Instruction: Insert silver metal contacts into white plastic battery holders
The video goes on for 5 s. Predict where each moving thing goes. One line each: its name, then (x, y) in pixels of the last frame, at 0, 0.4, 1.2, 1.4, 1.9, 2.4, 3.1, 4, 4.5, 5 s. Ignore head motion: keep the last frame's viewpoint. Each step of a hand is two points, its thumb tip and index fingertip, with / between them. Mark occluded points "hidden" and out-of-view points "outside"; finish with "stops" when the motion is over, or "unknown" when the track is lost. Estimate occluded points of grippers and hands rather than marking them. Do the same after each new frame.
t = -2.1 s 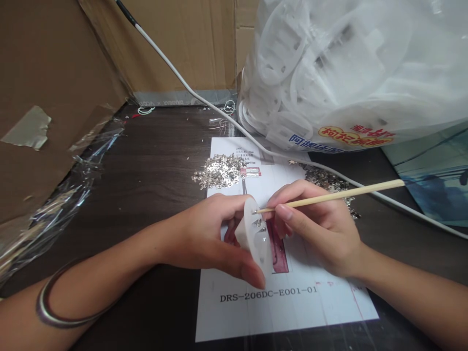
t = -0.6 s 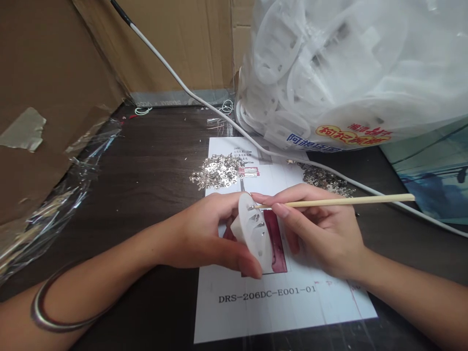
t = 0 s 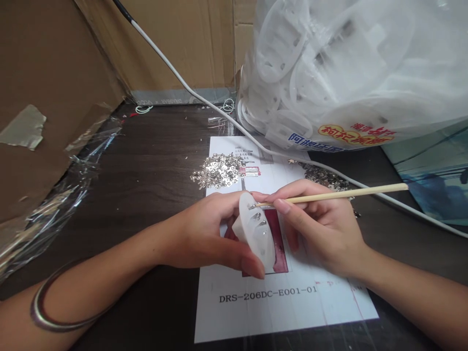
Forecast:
left hand: (278, 293)/(286, 227) (280, 291)/(287, 229) (274, 288)/(291, 225) (278, 280)/(287, 232) (281, 280)/(284, 238) (279, 272)/(286, 239) (278, 277)/(279, 239) (279, 278)/(276, 243) (267, 299)/(285, 220) (268, 299)/(282, 238)
right hand: (273, 201)/(267, 208) (273, 201)/(265, 207) (271, 201)/(264, 209) (273, 200)/(265, 210) (270, 204)/(264, 209) (267, 206)/(259, 211) (268, 208)/(267, 217) (267, 209)/(264, 217) (276, 201)/(275, 214) (275, 203)/(276, 212)

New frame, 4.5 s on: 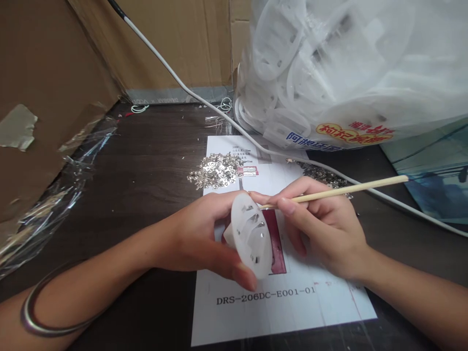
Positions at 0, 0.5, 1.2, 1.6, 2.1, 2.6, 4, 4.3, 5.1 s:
white oval plastic battery holder: (250, 234) (250, 231) (250, 229) (248, 229) (248, 223) stops
left hand: (263, 304)/(283, 221) (265, 304)/(280, 239) (261, 296)/(272, 244) (262, 277)/(272, 247) (264, 265)/(287, 222) (261, 265)/(273, 219) (264, 257)/(262, 220) (264, 268)/(262, 229) (265, 260)/(273, 231)
right hand: (273, 202)/(273, 215) (273, 203)/(273, 213) (278, 200)/(283, 224) (277, 201)/(284, 225) (273, 208)/(268, 214) (272, 203)/(269, 210) (263, 206)/(265, 220) (268, 208)/(276, 220) (265, 206)/(270, 220)

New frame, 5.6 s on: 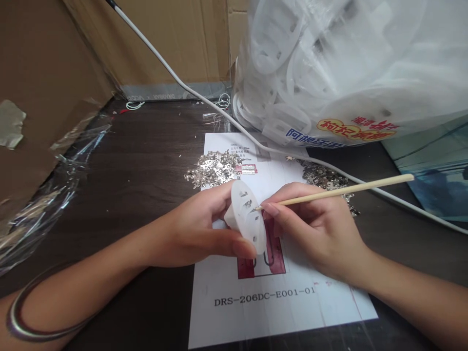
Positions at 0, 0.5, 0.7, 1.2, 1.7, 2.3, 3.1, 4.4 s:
white oval plastic battery holder: (247, 217) (246, 217) (248, 218) (247, 219) (247, 217) (249, 219) (247, 218) (244, 206)
left hand: (258, 258)/(260, 217) (255, 258)/(262, 217) (256, 256)/(263, 221) (259, 264)/(260, 215) (262, 261)/(265, 216) (259, 264)/(261, 218) (257, 272)/(257, 215) (266, 244)/(300, 194)
right hand: (262, 206)/(265, 220) (262, 204)/(265, 220) (262, 205)/(265, 222) (263, 206)/(267, 223) (262, 204)/(264, 221) (258, 207)/(260, 221) (270, 204)/(273, 199) (276, 193)/(270, 191)

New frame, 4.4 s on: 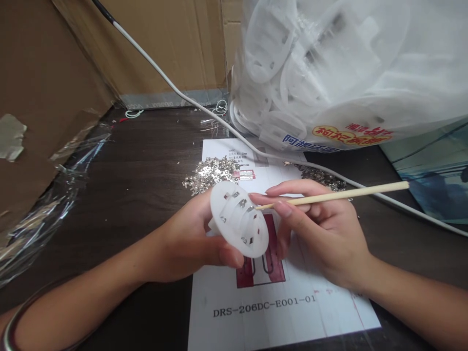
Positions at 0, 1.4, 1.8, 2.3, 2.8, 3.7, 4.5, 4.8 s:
white oval plastic battery holder: (239, 219) (240, 218) (241, 216) stops
thin wooden stick: (332, 196) (339, 203) (361, 214) (363, 218) (352, 218) (341, 198) (342, 201) (340, 202)
left hand: (260, 260)/(295, 206) (250, 257)/(265, 211) (256, 252)/(270, 212) (251, 257)/(259, 207) (250, 247)/(259, 202) (253, 239)/(277, 194) (240, 224)/(279, 185) (240, 221)/(284, 182)
right hand: (273, 202)/(266, 200) (269, 205)/(252, 206) (270, 210)/(261, 213) (269, 216)/(269, 217) (267, 217)/(264, 214) (273, 201)/(263, 205) (268, 205)/(266, 212) (268, 205)/(265, 215)

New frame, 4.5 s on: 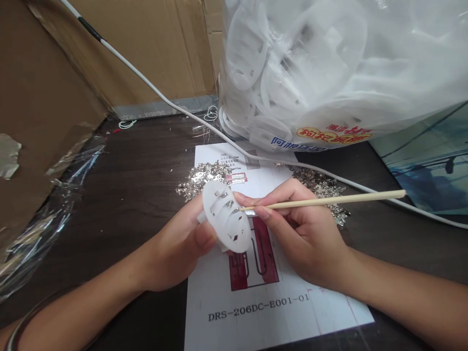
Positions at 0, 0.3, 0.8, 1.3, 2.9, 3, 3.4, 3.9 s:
white oval plastic battery holder: (226, 216) (224, 220) (226, 221) (226, 218) (218, 212) (218, 213) (219, 216) (221, 245)
thin wooden stick: (324, 201) (322, 203) (326, 206) (329, 208) (304, 210) (312, 206) (314, 200) (360, 248)
left hand: (218, 231)/(264, 189) (219, 228)/(268, 186) (231, 227)/(258, 192) (226, 218)/(252, 196) (210, 213)/(249, 205) unknown
right hand: (255, 208)/(254, 216) (255, 208)/(254, 218) (255, 210)/(251, 216) (251, 212)/(244, 214) (243, 213)/(243, 222) (247, 210)/(251, 224) (247, 208)/(252, 219) (265, 199)/(249, 184)

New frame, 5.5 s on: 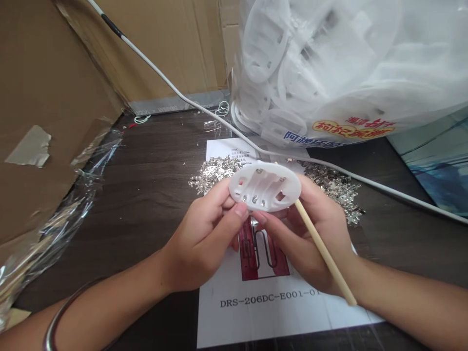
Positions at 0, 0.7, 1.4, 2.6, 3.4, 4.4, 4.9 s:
white oval plastic battery holder: (265, 187) (254, 211) (247, 210) (249, 211) stops
thin wooden stick: (322, 246) (339, 226) (337, 229) (338, 231) (339, 232) (342, 230) (344, 231)
right hand: (254, 214)/(258, 179) (266, 201)/(258, 181) (255, 220)/(248, 215) (256, 213)/(257, 226) (255, 215)/(257, 227) (256, 216)/(243, 217) (256, 210)/(247, 216)

